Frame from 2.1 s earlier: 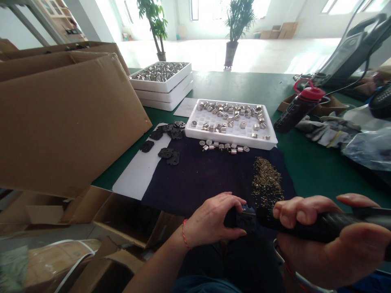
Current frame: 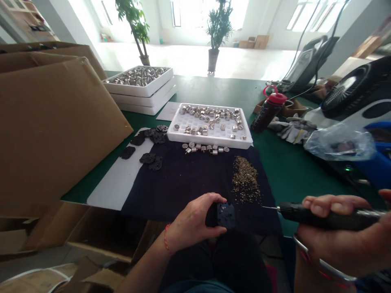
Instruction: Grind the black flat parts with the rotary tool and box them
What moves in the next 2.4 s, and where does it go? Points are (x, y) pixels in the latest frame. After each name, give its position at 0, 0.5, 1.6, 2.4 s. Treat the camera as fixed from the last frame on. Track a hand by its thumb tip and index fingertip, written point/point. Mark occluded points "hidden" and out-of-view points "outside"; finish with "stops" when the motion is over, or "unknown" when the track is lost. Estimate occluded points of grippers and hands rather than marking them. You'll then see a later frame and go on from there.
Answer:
black electric rotary tool: (336, 217) (353, 213) (293, 200) (272, 190)
right hand: outside/(384, 193) (376, 198)/(361, 191) (307, 184)/(300, 173) (254, 182)/(261, 174)

